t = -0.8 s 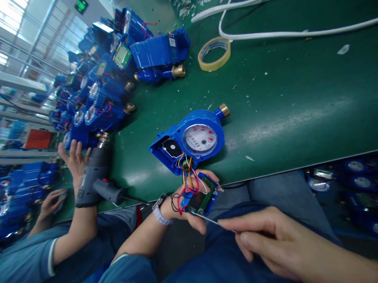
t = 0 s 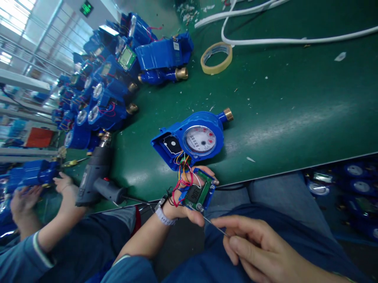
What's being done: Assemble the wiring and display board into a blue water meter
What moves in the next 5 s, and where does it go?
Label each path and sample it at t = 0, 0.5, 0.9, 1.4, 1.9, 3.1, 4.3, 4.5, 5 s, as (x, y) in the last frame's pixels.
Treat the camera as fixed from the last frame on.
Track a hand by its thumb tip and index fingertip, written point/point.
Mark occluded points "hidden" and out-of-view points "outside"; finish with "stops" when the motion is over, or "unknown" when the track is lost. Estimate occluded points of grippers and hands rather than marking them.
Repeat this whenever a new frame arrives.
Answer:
green display circuit board in blue holder: (198, 191) (202, 195) (202, 194) (201, 192) hidden (197, 192) (198, 188) (207, 199) (205, 196)
thin metal screwdriver: (223, 233) (223, 215) (220, 217) (217, 217) (218, 222) (206, 215) (207, 213) (219, 193) (225, 221)
left hand: (201, 226)/(208, 181) (202, 246)/(207, 193) (204, 236)/(206, 193) (201, 229)/(207, 187) unknown
right hand: (221, 233)/(204, 223) (237, 222)/(214, 217) (256, 231)/(215, 220) (248, 231)/(211, 219) (222, 230)/(206, 218) (223, 230)/(199, 216) (229, 220)/(206, 204) (240, 212)/(219, 192) (243, 238)/(217, 219)

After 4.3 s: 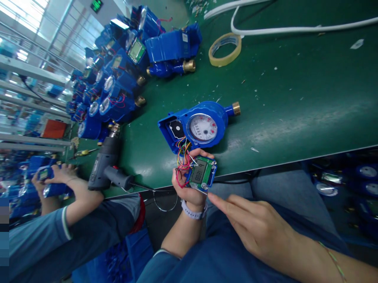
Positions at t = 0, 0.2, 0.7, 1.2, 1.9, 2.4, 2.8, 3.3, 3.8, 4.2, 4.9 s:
green display circuit board in blue holder: (202, 173) (211, 182) (209, 179) (207, 178) (205, 177) (204, 176) (204, 176) (201, 171) (203, 175) (201, 174) (198, 173)
thin metal screwdriver: (210, 197) (223, 176) (227, 205) (220, 201) (214, 200) (211, 199) (209, 198) (208, 196) (216, 194) (206, 194) (203, 193)
left hand: (176, 167)/(199, 153) (179, 174)/(207, 159) (178, 169)/(209, 157) (177, 173)/(212, 162) (176, 171)/(208, 160) (177, 169)/(207, 157) (178, 166)/(206, 156) (172, 165)/(198, 152) (177, 166)/(208, 156) (176, 166)/(203, 154) (172, 163)/(197, 151)
right hand: (231, 204)/(210, 188) (242, 195)/(223, 174) (244, 219)/(220, 202) (235, 210)/(212, 201) (234, 214)/(210, 201) (226, 210)/(206, 199) (222, 210)/(202, 200) (218, 210)/(201, 196) (228, 200)/(204, 196) (222, 205)/(203, 194) (215, 204)/(198, 194)

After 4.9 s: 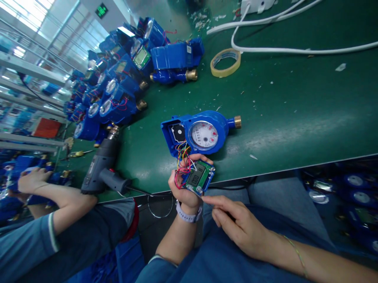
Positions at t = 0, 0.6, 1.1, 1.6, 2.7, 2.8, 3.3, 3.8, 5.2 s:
thin metal screwdriver: (203, 198) (221, 202) (201, 199) (205, 198) (209, 200) (210, 200) (210, 199) (209, 203) (212, 201)
left hand: (174, 167)/(198, 156) (177, 170)/(207, 164) (173, 170)/(201, 160) (175, 168)/(202, 160) (176, 167)/(199, 158) (176, 166)/(201, 158) (177, 170)/(199, 159) (180, 171)/(198, 160) (175, 168)/(190, 158)
right hand: (215, 210)/(198, 200) (224, 203)/(202, 201) (212, 206)/(195, 200) (216, 206)/(195, 183) unknown

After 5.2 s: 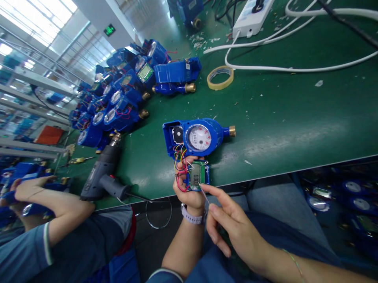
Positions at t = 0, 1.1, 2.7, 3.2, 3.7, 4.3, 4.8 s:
green display circuit board in blue holder: (197, 175) (198, 180) (202, 181) (203, 176) (201, 180) (198, 187) (196, 190)
thin metal screwdriver: (209, 204) (204, 198) hidden (210, 202) (228, 216) (211, 202) (211, 201)
left hand: (174, 173)/(189, 163) (179, 173)/(198, 170) (181, 175)/(198, 168) (183, 173)/(198, 164) (177, 170)/(196, 165) (176, 172)/(198, 170) (177, 174)/(198, 172)
right hand: (207, 203)/(198, 190) (223, 208)/(200, 201) unknown

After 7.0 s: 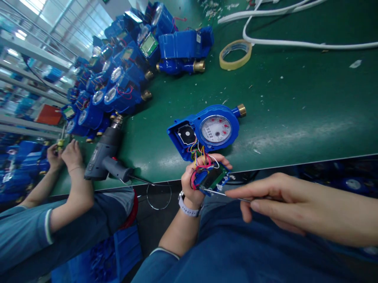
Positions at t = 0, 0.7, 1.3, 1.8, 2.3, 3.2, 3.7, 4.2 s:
green display circuit board in blue holder: (213, 178) (216, 180) (218, 176) (219, 175) (220, 175) (221, 173) (224, 175) (225, 171)
thin metal screwdriver: (236, 197) (238, 205) (239, 200) (237, 196) (235, 202) (238, 206) (248, 203) (234, 202)
left hand: (191, 164)/(222, 160) (182, 166)/(221, 161) (185, 168)/(224, 154) (189, 170)/(225, 156) (190, 173)/(224, 156) (193, 168)/(222, 151) (199, 174)/(229, 155) (200, 171)/(224, 149)
right hand: (246, 200)/(227, 197) (265, 224)/(234, 212) (258, 206)/(235, 203) (258, 206)/(233, 209) (279, 225)/(234, 209) (280, 235)/(238, 211) (256, 207)/(232, 203) (276, 233)/(235, 207)

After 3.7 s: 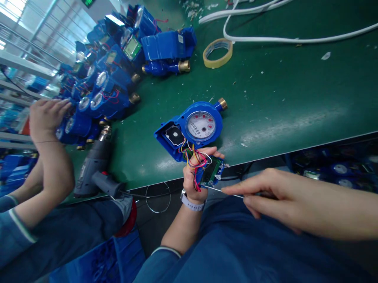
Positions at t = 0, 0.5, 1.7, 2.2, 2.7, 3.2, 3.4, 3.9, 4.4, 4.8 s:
green display circuit board in blue holder: (211, 171) (212, 167) (214, 167) (217, 164) (219, 168) (215, 169) (214, 169) (217, 169) (222, 170) (225, 165)
thin metal screwdriver: (235, 195) (223, 196) (226, 196) (230, 197) (229, 188) (246, 206) (244, 204) (241, 201) (243, 199) (239, 203)
left hand: (186, 171)/(214, 150) (187, 168)/(210, 145) (192, 168)/(215, 149) (197, 166)/(213, 147) (198, 168)/(212, 149) (196, 169)/(214, 149) (196, 167)/(213, 149) (200, 169)/(218, 150) (207, 172)/(222, 152) (218, 168)/(222, 148)
right hand: (243, 198)/(221, 197) (262, 221)/(224, 200) (267, 222)/(227, 199) (270, 226)/(232, 199) (251, 213)/(228, 188) (251, 215)/(226, 195) (252, 213)/(225, 194) (247, 206)/(220, 185) (239, 207)/(217, 184) (239, 207)/(224, 183)

